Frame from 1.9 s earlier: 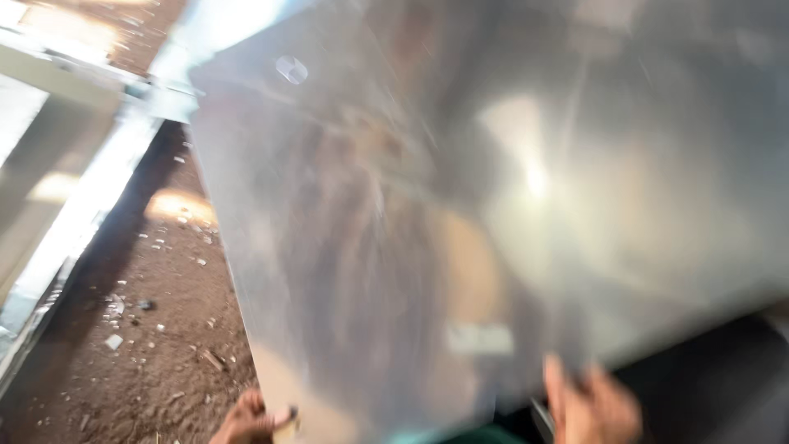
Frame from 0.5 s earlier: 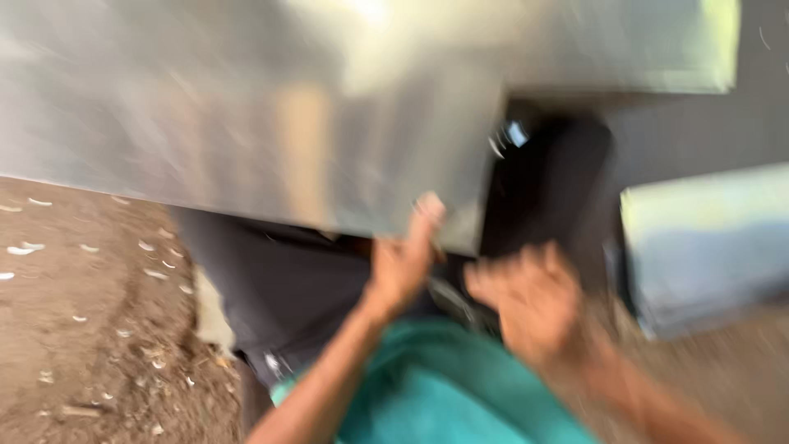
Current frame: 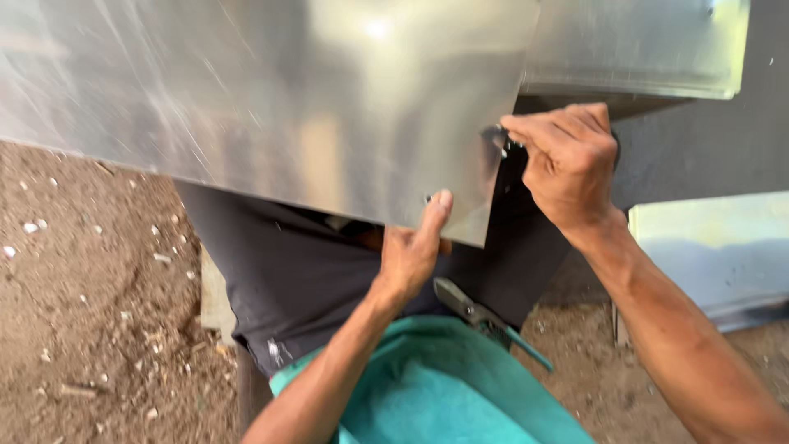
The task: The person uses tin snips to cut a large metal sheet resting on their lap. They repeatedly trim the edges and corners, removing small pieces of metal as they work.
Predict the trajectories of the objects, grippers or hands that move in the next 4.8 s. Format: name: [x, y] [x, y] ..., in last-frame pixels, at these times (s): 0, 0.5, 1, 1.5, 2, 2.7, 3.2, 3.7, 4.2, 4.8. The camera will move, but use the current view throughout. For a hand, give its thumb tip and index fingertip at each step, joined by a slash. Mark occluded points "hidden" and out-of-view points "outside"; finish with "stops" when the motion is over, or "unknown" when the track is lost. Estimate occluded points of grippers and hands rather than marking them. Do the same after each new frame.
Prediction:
large metal sheet: [284, 86] [274, 95] [356, 110] [377, 120] [356, 124] [275, 142] [267, 155] [269, 131] [301, 105] [226, 132]
teal-handled tin snips: [481, 318] [456, 307] [502, 326] [534, 267] [523, 268] [458, 251] [439, 244] [444, 233] [467, 223] [499, 223]
small dark marking gauge: [503, 133] [498, 167] [494, 199] [489, 229] stops
small rectangular metal offcut: hidden hidden hidden hidden hidden hidden hidden [351, 236] [375, 240] [348, 271]
left hand: [439, 197]/[442, 205] [441, 166]/[423, 165] [490, 188]/[489, 185] [504, 194]/[510, 191] [513, 190]/[514, 186] [320, 269]/[326, 266] [312, 262]/[319, 268] [367, 250]/[370, 257] [378, 250]/[385, 249] [338, 240]/[349, 245]
right hand: [521, 140]/[514, 135] [491, 217]/[490, 204] [524, 352]/[523, 331] [544, 337]/[518, 304] [519, 341]/[506, 329] [496, 326]/[461, 296] [460, 292]/[462, 284] [473, 278]/[471, 264] [507, 262]/[507, 256] [520, 279]/[511, 280]

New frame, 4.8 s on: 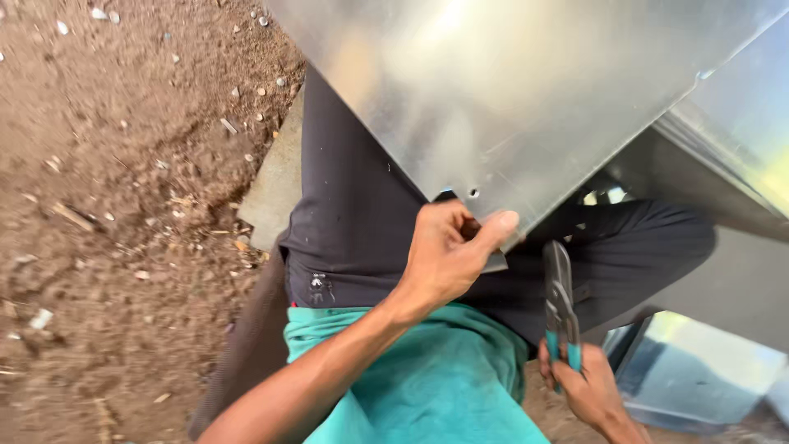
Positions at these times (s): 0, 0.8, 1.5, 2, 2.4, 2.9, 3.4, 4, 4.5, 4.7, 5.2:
large metal sheet: [505, 74] [391, 55] [529, 52] [623, 128] [628, 125] [565, 109] [554, 110] outside outside outside hidden
teal-handled tin snips: [561, 306] [483, 213] [545, 285] [567, 317] [565, 310] [571, 291] [572, 268] [512, 302] stops
left hand: [517, 231]/[508, 241] [363, 195]/[377, 166] [501, 204]/[500, 197] [603, 256]/[601, 255] [594, 259]/[593, 258] [536, 229]/[529, 226] [525, 217]/[528, 203] [518, 216]/[515, 210] outside outside outside
right hand: [554, 364]/[543, 360] [554, 264]/[532, 241] [524, 347]/[508, 320] [522, 373]/[514, 328] [521, 351]/[515, 331] [577, 354]/[568, 347] [576, 323]/[579, 322] [557, 291]/[551, 279] [612, 227]/[595, 222] [619, 238]/[592, 218] [535, 241]/[525, 231]

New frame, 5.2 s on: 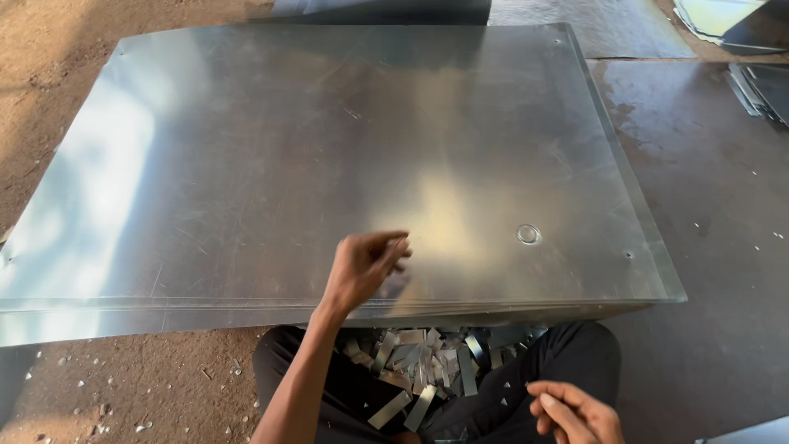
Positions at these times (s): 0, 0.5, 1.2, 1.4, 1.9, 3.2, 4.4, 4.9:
large metal sheet with round stamp: [339, 166] [339, 166] [422, 222] [409, 221] [429, 238] [444, 256] [467, 301] [458, 312]
small dark marking gauge: [547, 419] [547, 419] [547, 419] [547, 419] [673, 375] [629, 367] hidden [606, 419]
left hand: [401, 244]/[405, 232] [371, 322]/[377, 311] [440, 318]/[438, 304] [490, 336]/[517, 276] [506, 341]/[572, 315] [541, 351]/[597, 332] [512, 380]/[508, 365] [463, 415]/[464, 399]
right hand: [550, 399]/[540, 392] [630, 334]/[638, 313] [681, 306]/[671, 309] [574, 429]/[552, 400] [661, 414]/[676, 404] [630, 394]/[637, 384] outside outside

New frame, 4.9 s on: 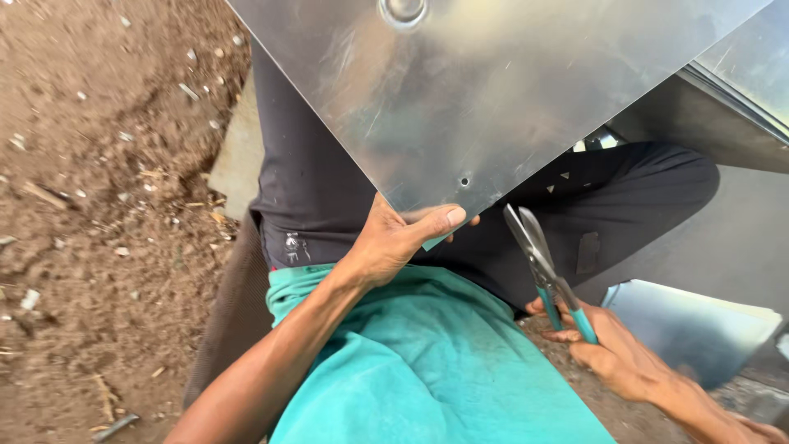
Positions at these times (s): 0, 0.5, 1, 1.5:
large metal sheet with round stamp: [469, 74] [465, 88] [522, 54] [547, 81]
teal-handled tin snips: [546, 274] [543, 254] [541, 286] [544, 282]
left hand: [455, 218]/[454, 195] [451, 205]/[451, 186] [603, 192]/[599, 187] [616, 204]/[607, 196]
right hand: [570, 346]/[531, 296] [569, 319]/[560, 311] [519, 354]/[499, 306] [514, 328]/[503, 306]

